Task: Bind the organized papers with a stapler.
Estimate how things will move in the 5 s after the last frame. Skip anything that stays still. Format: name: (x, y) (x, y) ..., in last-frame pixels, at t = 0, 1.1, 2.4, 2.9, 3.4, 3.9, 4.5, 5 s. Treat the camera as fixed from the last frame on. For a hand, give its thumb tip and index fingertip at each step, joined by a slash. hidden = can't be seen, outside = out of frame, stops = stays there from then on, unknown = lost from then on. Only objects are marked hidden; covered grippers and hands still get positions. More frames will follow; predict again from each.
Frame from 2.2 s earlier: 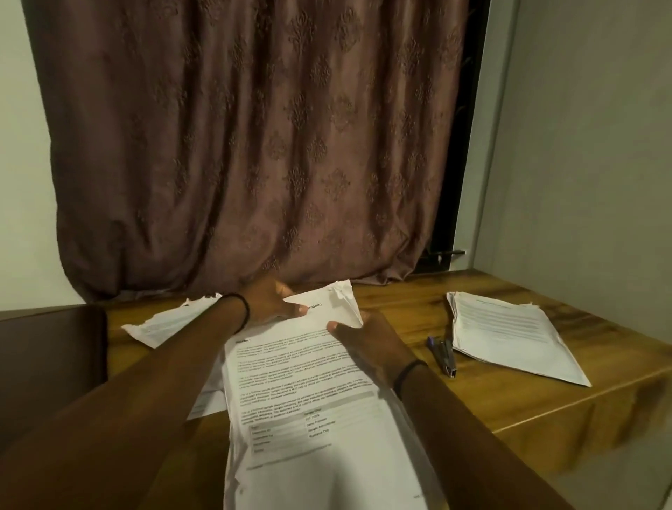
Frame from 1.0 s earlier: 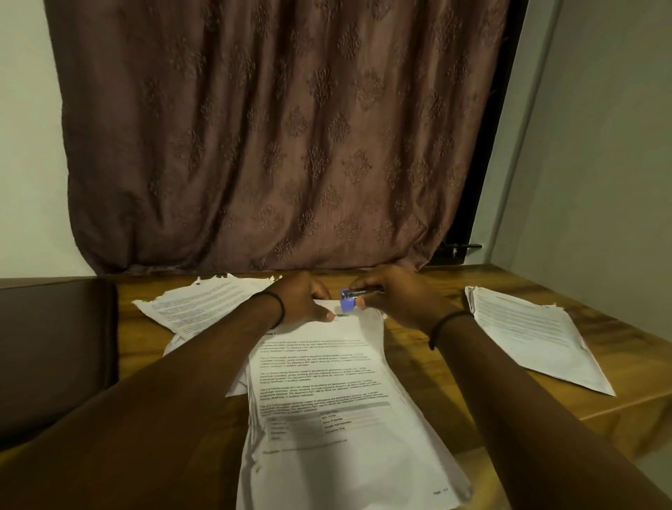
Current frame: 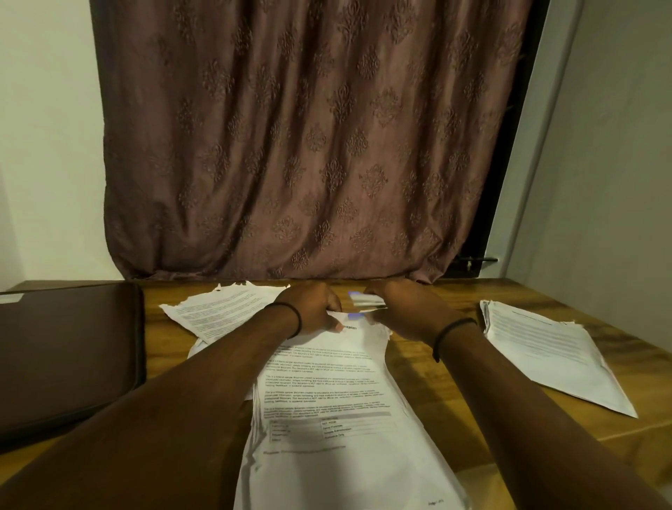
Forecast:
small blue and metal stapler: (368, 305) (366, 311) (355, 321) (355, 326) (397, 319) (398, 345) hidden hidden
thick stack of printed papers: (328, 405) (323, 401) (321, 406) (320, 407) (331, 401) (338, 388) (332, 363) (337, 324)
left hand: (342, 327)/(340, 320) (336, 323)/(334, 318) (352, 341)/(339, 319) (345, 343)/(327, 335) (328, 326)/(322, 325) (332, 304)/(329, 308) (311, 265)/(306, 255) (296, 304)/(299, 297)
right hand: (368, 309)/(367, 302) (368, 318)/(358, 300) (359, 322)/(351, 315) (355, 324)/(351, 318) (404, 321)/(407, 321) (402, 334)/(413, 343) (353, 323)/(355, 320) (370, 303)/(364, 305)

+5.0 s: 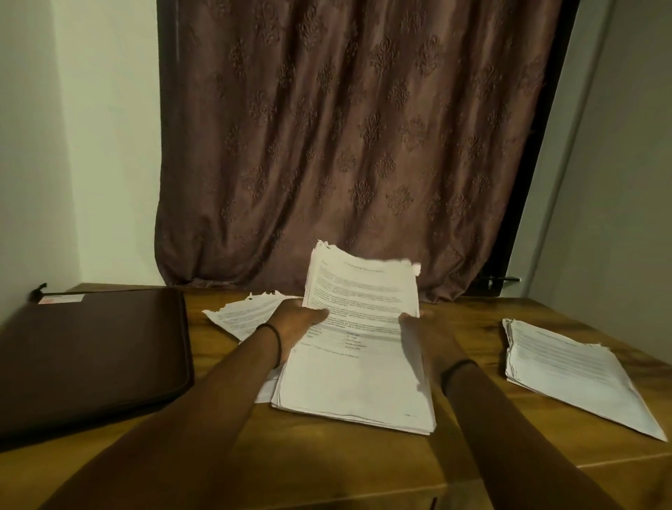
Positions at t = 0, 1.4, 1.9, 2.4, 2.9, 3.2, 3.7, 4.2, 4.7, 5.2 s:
thick stack of printed papers: (357, 336) (101, 356) stops
paper stack titled Sample Education Transcript: (574, 373) (574, 373) (588, 372) (556, 359) (342, 299) (291, 295) (271, 288) (309, 322) (314, 333) (326, 341)
left hand: (330, 313)/(331, 307) (335, 318)/(326, 321) (443, 350)/(438, 353) (442, 336)/(437, 342) (312, 303)/(320, 294) (263, 291)/(273, 279) (241, 256)/(247, 249) (263, 311)/(273, 309) (247, 304)/(270, 310) (257, 321)/(272, 313)
right hand: (399, 315)/(392, 317) (399, 328)/(398, 330) (495, 372)/(533, 364) (495, 354)/(509, 335) (331, 331)/(328, 322) (326, 276)/(336, 267) (319, 291)/(321, 279) (305, 294)/(311, 291) (260, 322)/(263, 326) (282, 310)/(295, 319)

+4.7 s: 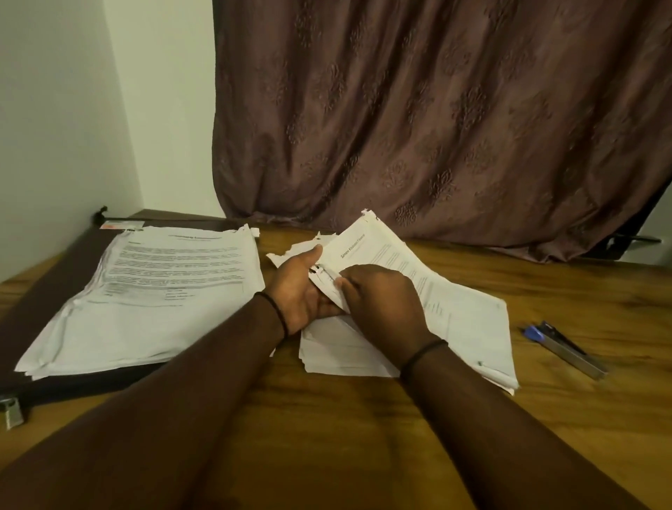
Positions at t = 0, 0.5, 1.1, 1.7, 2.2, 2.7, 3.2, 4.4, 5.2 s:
paper stack titled Sample Education Transcript: (420, 300) (438, 314) (437, 303) (447, 312) (451, 314) (439, 312) (453, 315) (477, 316) (470, 220)
left hand: (320, 248)/(346, 258) (332, 270)/(349, 262) (330, 267)/(342, 256) (320, 247)/(346, 259) (314, 246)/(342, 261) (317, 249)/(346, 262) (334, 259)/(349, 267) (339, 276)/(350, 272) (389, 131)/(391, 126)
right hand: (337, 273)/(339, 277) (365, 260)/(382, 274) (338, 275)/(346, 268) (373, 268)/(361, 260) (396, 253)/(393, 243) (336, 283)/(340, 275) (375, 258)/(378, 268) (415, 247)/(423, 224) (486, 168)/(509, 147)

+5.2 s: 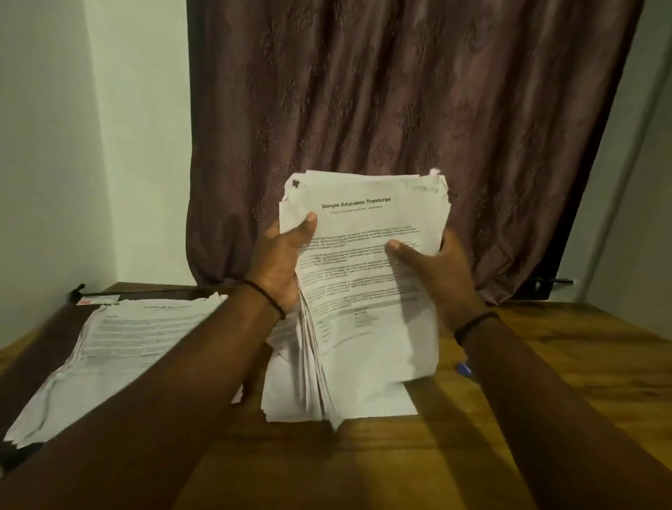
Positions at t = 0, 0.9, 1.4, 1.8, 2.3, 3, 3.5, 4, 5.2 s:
small blue and metal stapler: (465, 370) hidden hidden hidden (470, 368) (415, 217) (406, 236) (406, 242) (448, 387)
paper stack titled Sample Education Transcript: (365, 289) (369, 320) (402, 296) (401, 322) (381, 362) (346, 325) (336, 322) (331, 324) (314, 317)
left hand: (320, 224)/(324, 218) (335, 277)/(339, 272) (366, 275)/(364, 262) (359, 229)/(362, 229) (345, 271)/(350, 272) (319, 231)/(326, 233) (314, 219)/(322, 223) (315, 229)/(322, 235) (262, 223)/(268, 226)
right hand: (390, 246)/(410, 229) (404, 281)/(408, 269) (433, 277)/(443, 264) (439, 285)/(435, 275) (461, 368)/(478, 374) (399, 225)/(393, 196) (390, 245)/(384, 225) (398, 237)/(409, 241) (378, 255)/(362, 275)

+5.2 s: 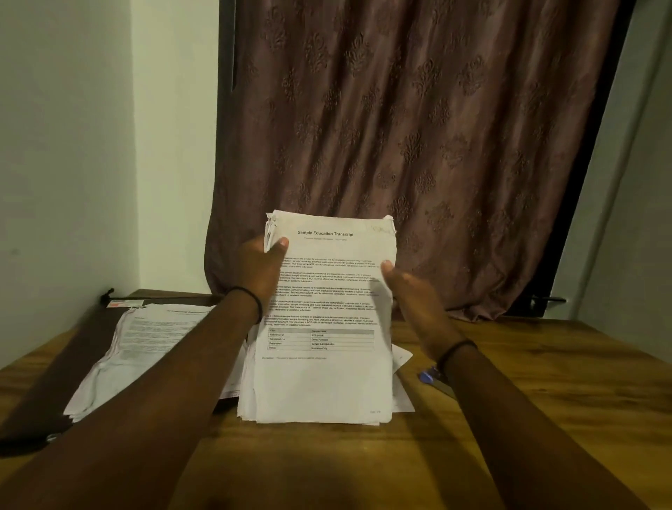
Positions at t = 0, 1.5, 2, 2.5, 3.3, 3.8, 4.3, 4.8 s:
paper stack titled Sample Education Transcript: (326, 319) (154, 351) stops
loose bunch of torn-edged papers: (401, 389) (328, 373) (339, 376) (344, 380) (300, 295) (290, 281) (291, 285) (293, 289)
single torn-edged printed sheet: hidden (310, 333) (349, 333) (362, 321) (378, 331) stops
left hand: (283, 237)/(287, 240) (284, 326)/(269, 332) (295, 315)/(285, 319) (299, 331)/(287, 327) (272, 253)/(278, 254) (262, 244)/(276, 245) (273, 247)/(279, 250) (275, 256)/(278, 254)
right hand: (382, 267)/(368, 284) (344, 340)/(362, 335) (383, 346)/(391, 348) (400, 334)/(406, 334) (358, 293)/(350, 300) (293, 252)/(294, 251) (292, 264)/(297, 220) (298, 251)/(296, 260)

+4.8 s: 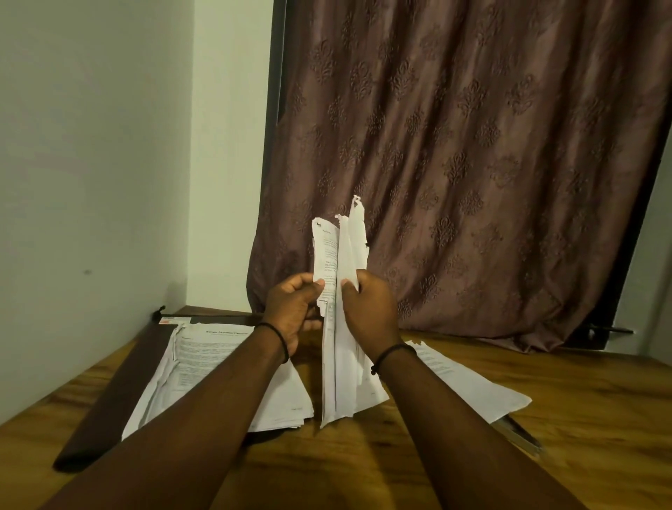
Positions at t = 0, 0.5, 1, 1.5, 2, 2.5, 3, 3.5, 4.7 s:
loose bunch of torn-edged papers: (341, 315) (341, 324) (344, 334) (350, 336) (335, 328) (315, 332) (324, 342) (365, 334) (408, 400)
single torn-edged printed sheet: (465, 382) (465, 382) (465, 382) (465, 382) (465, 382) (480, 392) (398, 347) hidden hidden
left hand: (322, 281)/(325, 279) (326, 288)/(326, 287) (337, 280)/(331, 284) (338, 286)/(338, 279) (303, 282)/(308, 279) (278, 280)/(282, 281) (297, 293)/(300, 288) (335, 293)/(336, 274) (350, 357)/(360, 356)
right hand: (346, 277)/(344, 285) (344, 286)/(365, 252) (353, 282)/(342, 286) (338, 282)/(345, 284) (440, 247)/(424, 200) (375, 385)/(393, 372) (389, 307)/(397, 274) (393, 290)/(392, 276) (407, 341)/(421, 303)

